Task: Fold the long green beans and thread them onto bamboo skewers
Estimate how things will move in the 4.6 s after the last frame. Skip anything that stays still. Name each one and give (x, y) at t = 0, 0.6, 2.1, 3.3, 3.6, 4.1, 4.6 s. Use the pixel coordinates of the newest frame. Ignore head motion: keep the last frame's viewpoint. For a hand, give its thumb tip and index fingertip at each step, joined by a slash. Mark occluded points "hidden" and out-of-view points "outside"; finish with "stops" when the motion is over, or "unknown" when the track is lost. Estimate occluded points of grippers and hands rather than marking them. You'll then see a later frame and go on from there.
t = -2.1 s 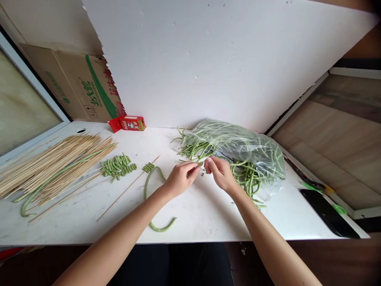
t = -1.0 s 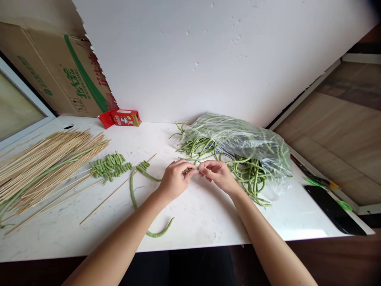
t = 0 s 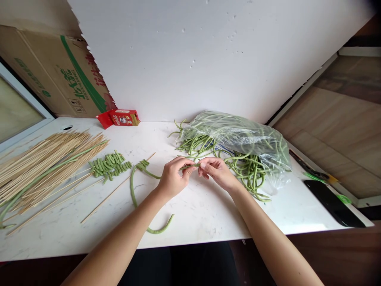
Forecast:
right hand: (201, 165)/(199, 170) (201, 167)/(198, 163) (197, 169)/(196, 168) (198, 170)/(196, 173) (199, 171)/(197, 172) (204, 161)/(205, 158) (217, 153)/(223, 159)

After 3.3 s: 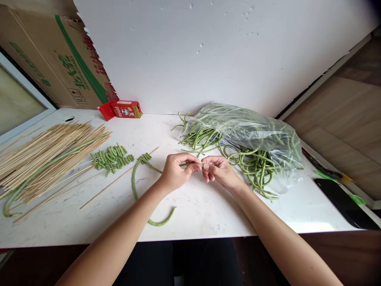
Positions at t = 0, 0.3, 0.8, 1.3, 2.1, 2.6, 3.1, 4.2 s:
long green bean: (134, 170) (134, 170) (134, 172) (135, 172) (135, 173) (133, 182) (135, 192) (133, 169)
left hand: (203, 164)/(201, 164) (202, 163)/(201, 164) (203, 163)/(199, 159) (203, 162)/(199, 159) (198, 153)/(191, 142) (201, 182)/(206, 171) (186, 235)/(181, 221) (166, 195)/(164, 194)
right hand: (203, 165)/(201, 168) (204, 166)/(202, 168) (209, 155)/(210, 153) (224, 148)/(230, 154) (178, 216)/(174, 213) (191, 235)/(185, 230) (189, 219)/(187, 212) (166, 194)/(168, 192)

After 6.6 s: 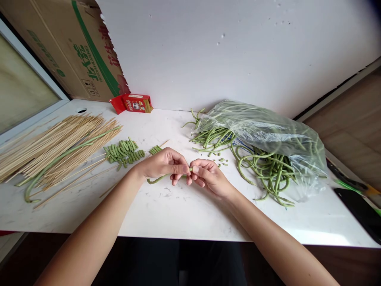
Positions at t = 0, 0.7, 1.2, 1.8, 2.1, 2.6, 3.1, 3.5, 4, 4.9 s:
long green bean: (151, 182) (153, 182) (153, 181) (155, 180) (157, 179) (156, 179) (177, 173) (178, 173) (153, 160) (155, 159)
left hand: (191, 170)/(187, 176) (193, 170)/(188, 177) (192, 163)/(190, 167) (194, 162)/(192, 163) (196, 163)/(194, 162) (195, 160)/(191, 164) (198, 163)/(192, 161) (194, 160)/(192, 161) (198, 161)/(193, 164) (193, 159)/(192, 163)
right hand: (191, 167)/(190, 174) (193, 166)/(195, 176) (198, 161)/(194, 159) (194, 163)/(195, 163) (194, 164)/(195, 161) (194, 162)/(194, 160) (192, 165)/(194, 167) (192, 164)/(195, 167) (193, 167)/(198, 170) (195, 165)/(196, 167)

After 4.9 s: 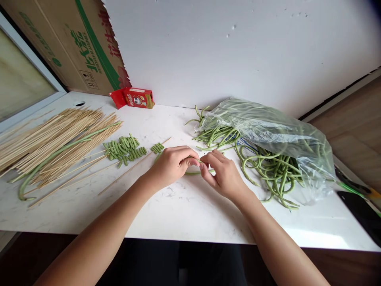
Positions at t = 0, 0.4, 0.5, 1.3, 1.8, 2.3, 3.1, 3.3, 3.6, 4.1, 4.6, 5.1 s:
left hand: (199, 159)/(198, 163) (204, 163)/(200, 167) (208, 164)/(200, 167) (209, 161)/(203, 163) (207, 161)/(204, 163) (205, 161)/(204, 164) (205, 162)/(207, 165) (204, 162)/(208, 165) (205, 162)/(209, 164) (205, 162)/(208, 164) (203, 161)/(207, 165) (201, 154)/(197, 156)
right hand: (201, 165)/(202, 168) (201, 167)/(205, 180) (202, 166)/(206, 180) (207, 163)/(205, 175) (208, 163)/(207, 176) (206, 163)/(206, 174) (207, 162)/(208, 176) (207, 161)/(207, 178) (207, 160)/(206, 175) (208, 159)/(206, 173) (207, 160)/(207, 171) (232, 147)/(228, 151)

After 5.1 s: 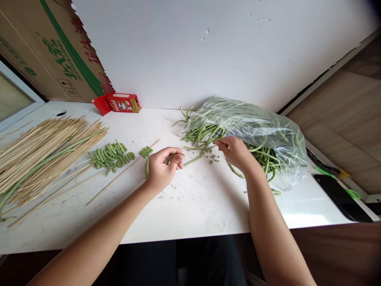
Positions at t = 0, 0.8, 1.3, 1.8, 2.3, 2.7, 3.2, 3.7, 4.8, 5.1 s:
long green bean: (147, 164) (145, 166) (145, 164) (146, 161) (146, 162) (147, 162) (147, 163) (190, 166) (108, 243) (133, 222)
short green bean piece: hidden hidden hidden hidden hidden hidden hidden (201, 151) (186, 160) (186, 160)
left hand: (185, 153)/(183, 156) (188, 155)/(186, 157) (188, 154)/(188, 146) (188, 156)/(185, 158) (189, 157)/(187, 158) (190, 160)/(187, 166) (194, 167)/(192, 171) (191, 168)/(187, 173) (166, 186)/(166, 185) (186, 176)/(180, 170)
right hand: (217, 144)/(214, 148) (211, 147)/(203, 145) (189, 161)/(187, 153) (197, 151)/(193, 146) (192, 157)/(192, 157) (193, 162)/(191, 164) (197, 171)/(197, 170) (201, 153)/(198, 147) (189, 159)/(187, 157) (184, 180)/(178, 170)

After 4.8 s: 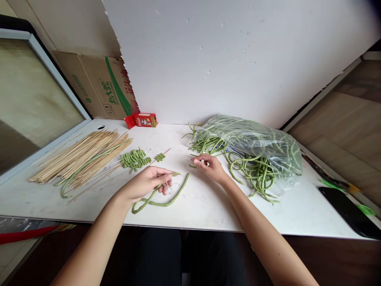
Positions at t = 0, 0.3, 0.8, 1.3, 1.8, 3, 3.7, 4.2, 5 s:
long green bean: (136, 211) (149, 205) (143, 196) (145, 195) (145, 196) (158, 193) (160, 194) (163, 192) (165, 191)
left hand: (175, 177)/(175, 180) (190, 174)/(186, 171) (187, 167)/(184, 173) (187, 174)/(184, 178) (187, 179)/(186, 183) (185, 171)/(186, 175) (186, 171)/(185, 173) (185, 170)/(185, 174) (185, 173)/(183, 178)
right hand: (193, 163)/(192, 162) (188, 177)/(185, 171) (187, 169)/(188, 170) (187, 173)/(187, 173) (187, 178)/(187, 179) (193, 159)/(194, 164) (186, 168)/(185, 167) (187, 171)/(186, 170) (186, 175)/(186, 174)

